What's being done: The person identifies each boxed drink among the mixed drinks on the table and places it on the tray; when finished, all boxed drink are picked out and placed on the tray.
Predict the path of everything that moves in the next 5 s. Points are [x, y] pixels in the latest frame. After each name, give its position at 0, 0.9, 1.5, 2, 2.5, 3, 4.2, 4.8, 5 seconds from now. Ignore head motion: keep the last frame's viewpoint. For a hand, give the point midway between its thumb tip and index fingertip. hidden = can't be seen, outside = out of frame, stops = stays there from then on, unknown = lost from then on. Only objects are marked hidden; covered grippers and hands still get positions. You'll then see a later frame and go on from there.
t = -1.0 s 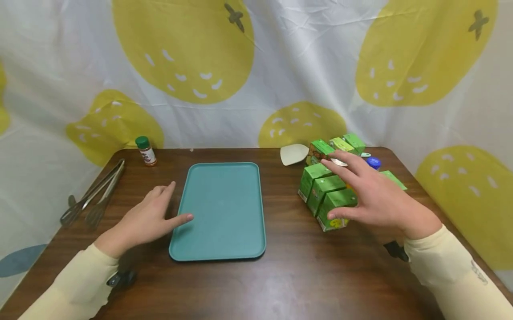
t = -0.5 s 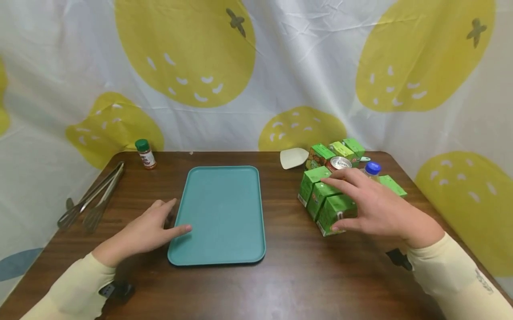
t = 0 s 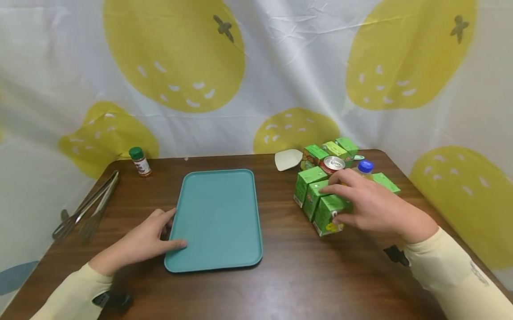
green juice box: [330, 215] [332, 215] [335, 216] [333, 218] [318, 216] [287, 201] [213, 176] [204, 174] [203, 173]
right hand: [325, 204] [331, 207] [332, 210] [330, 209] [316, 206] [286, 192] [213, 169] [204, 166] [202, 165]

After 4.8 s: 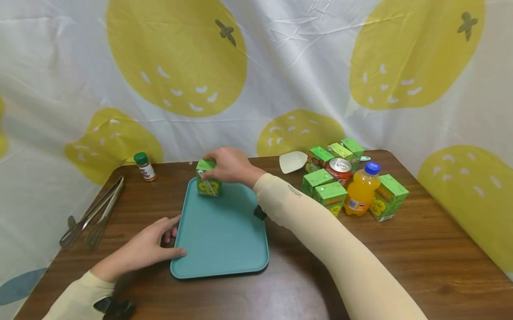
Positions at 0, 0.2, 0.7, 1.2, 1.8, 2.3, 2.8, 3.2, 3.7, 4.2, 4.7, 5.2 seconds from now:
right hand: [208, 170] [207, 169] [201, 169] [200, 169] [208, 165] [221, 175] [247, 189] [279, 193] [310, 189] [320, 191] [325, 192] [326, 194]

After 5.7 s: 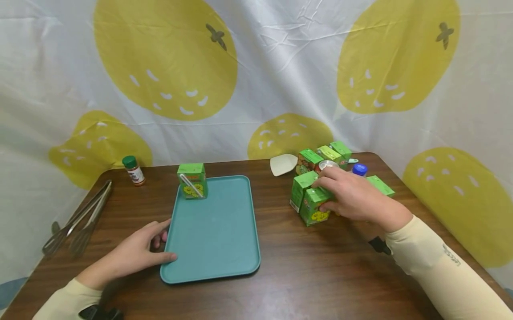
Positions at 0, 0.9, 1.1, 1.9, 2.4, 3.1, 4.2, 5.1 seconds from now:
green juice box: [315, 205] [315, 208] [313, 209] [296, 211] [273, 204] [239, 193] [205, 192] [190, 194]
right hand: [316, 195] [315, 201] [313, 203] [296, 203] [272, 197] [237, 185] [204, 184] [189, 185]

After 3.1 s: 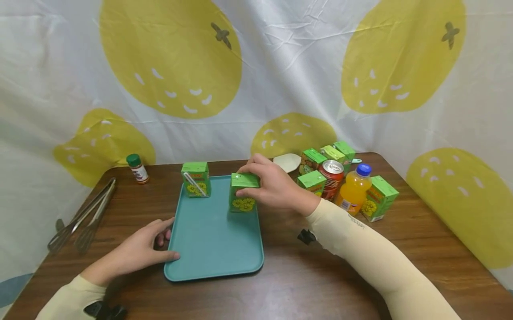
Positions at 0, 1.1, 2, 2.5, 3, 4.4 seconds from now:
green juice box: [244, 192] [209, 191] [194, 192] stops
right hand: [241, 184] [207, 182] [193, 183] [192, 183] [193, 183] [207, 181]

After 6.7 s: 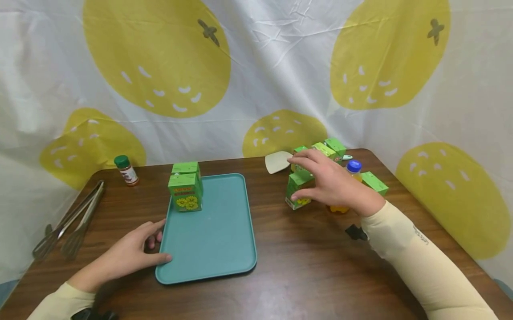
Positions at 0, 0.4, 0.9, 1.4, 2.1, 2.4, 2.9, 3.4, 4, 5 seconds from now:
green juice box: [299, 189] [299, 189] [299, 189] [298, 190] [297, 194] [293, 198] [292, 200] [293, 200] [279, 203] [217, 206]
right hand: [291, 178] [293, 179] [295, 181] [295, 183] [292, 188] [288, 191] [288, 193] [290, 193] [279, 196] [217, 197]

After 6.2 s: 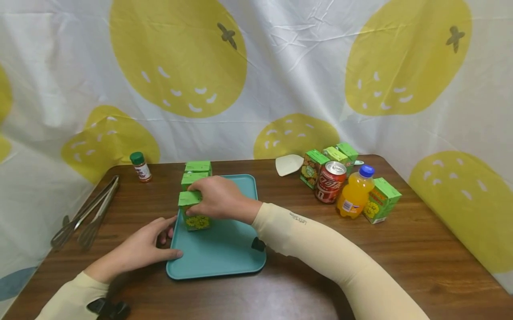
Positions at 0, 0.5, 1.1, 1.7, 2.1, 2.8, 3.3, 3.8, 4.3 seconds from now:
right hand: [195, 201] [193, 200] [194, 199] [208, 194] [236, 189] [294, 176] [334, 170] [368, 160] [377, 162]

